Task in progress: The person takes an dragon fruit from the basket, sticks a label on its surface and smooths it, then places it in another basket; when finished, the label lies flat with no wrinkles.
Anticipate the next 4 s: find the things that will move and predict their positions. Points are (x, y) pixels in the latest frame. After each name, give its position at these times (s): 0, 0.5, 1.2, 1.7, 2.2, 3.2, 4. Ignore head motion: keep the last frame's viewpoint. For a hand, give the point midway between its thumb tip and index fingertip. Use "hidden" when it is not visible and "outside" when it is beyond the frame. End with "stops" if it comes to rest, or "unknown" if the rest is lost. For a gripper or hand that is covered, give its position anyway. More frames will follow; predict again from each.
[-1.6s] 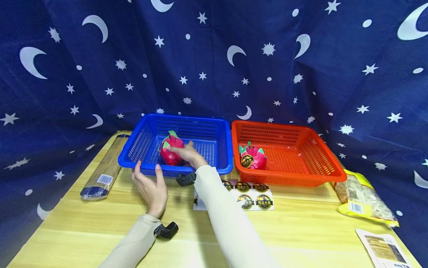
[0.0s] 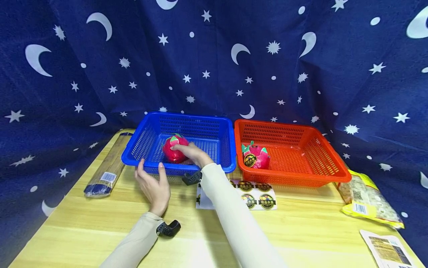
pink dragon fruit: (176, 150) (175, 148) (180, 135) (196, 174) (210, 229) (212, 237) (216, 240)
right hand: (179, 148) (177, 145) (188, 130) (208, 176) (225, 232) (227, 245) (231, 247)

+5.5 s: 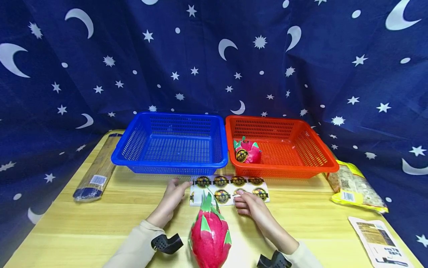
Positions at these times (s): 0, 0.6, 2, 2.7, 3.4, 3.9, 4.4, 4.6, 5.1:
left hand: (188, 183) (191, 184) (205, 194) stops
right hand: (242, 195) (239, 191) (242, 192) (233, 193) (229, 197) (230, 198) (232, 198) (233, 197) (237, 197)

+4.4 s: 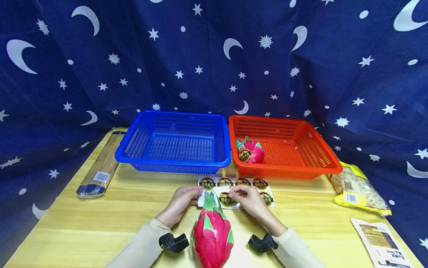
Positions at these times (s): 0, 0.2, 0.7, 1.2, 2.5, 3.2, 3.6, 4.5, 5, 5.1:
pink dragon fruit: (213, 237) (213, 237) (213, 237) (213, 237) (214, 237) (213, 233) (212, 224) (217, 212) stops
round black and gold label: (227, 199) (229, 199) (232, 200) (233, 201) (242, 210) (244, 207) (246, 201) (226, 223) stops
left hand: (206, 193) (206, 192) (205, 191) (208, 194) (217, 225) (216, 217) (214, 206) (219, 195) stops
right hand: (235, 198) (236, 197) (240, 196) (240, 198) (250, 206) (252, 204) (254, 198) (233, 218) stops

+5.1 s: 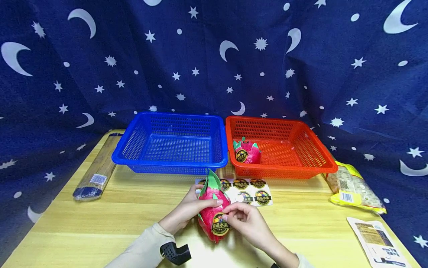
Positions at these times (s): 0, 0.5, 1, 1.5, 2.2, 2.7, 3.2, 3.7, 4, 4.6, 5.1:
right hand: (227, 220) (227, 220) (228, 216) (233, 211) (229, 212) (231, 212) (235, 211) (235, 211) (232, 212) (231, 211) (227, 212)

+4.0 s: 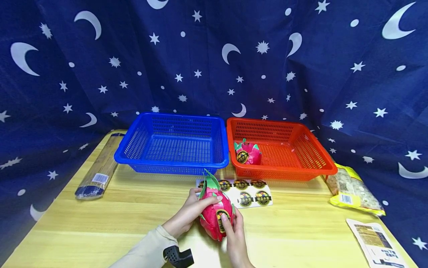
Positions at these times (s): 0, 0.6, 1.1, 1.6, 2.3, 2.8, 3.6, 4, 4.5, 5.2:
pink dragon fruit: (217, 212) (217, 212) (217, 213) (217, 214) (217, 213) (217, 213) (217, 213) (217, 213) (219, 215) (233, 217)
round black and gold label: (223, 220) (224, 220) (222, 221) (222, 222) (222, 222) (221, 222) (221, 222) (220, 223) (222, 226) (232, 230)
left hand: (214, 196) (214, 195) (215, 196) (215, 197) (215, 196) (215, 197) (214, 197) (216, 196) (219, 195) (237, 191)
right hand: (233, 212) (231, 211) (228, 212) (224, 214) (229, 212) (236, 211) (236, 210) (234, 205) (234, 202) (250, 204)

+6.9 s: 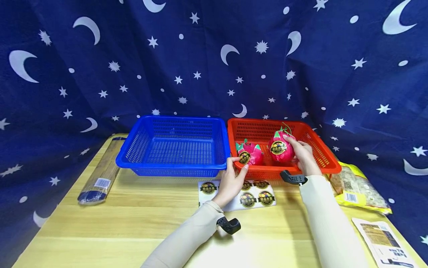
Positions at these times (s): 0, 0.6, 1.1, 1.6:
pink dragon fruit: (282, 147) (278, 155) stops
round black and gold label: (278, 148) (274, 158) (273, 159) (278, 158)
right hand: (293, 139) (284, 152) (281, 152) (287, 146)

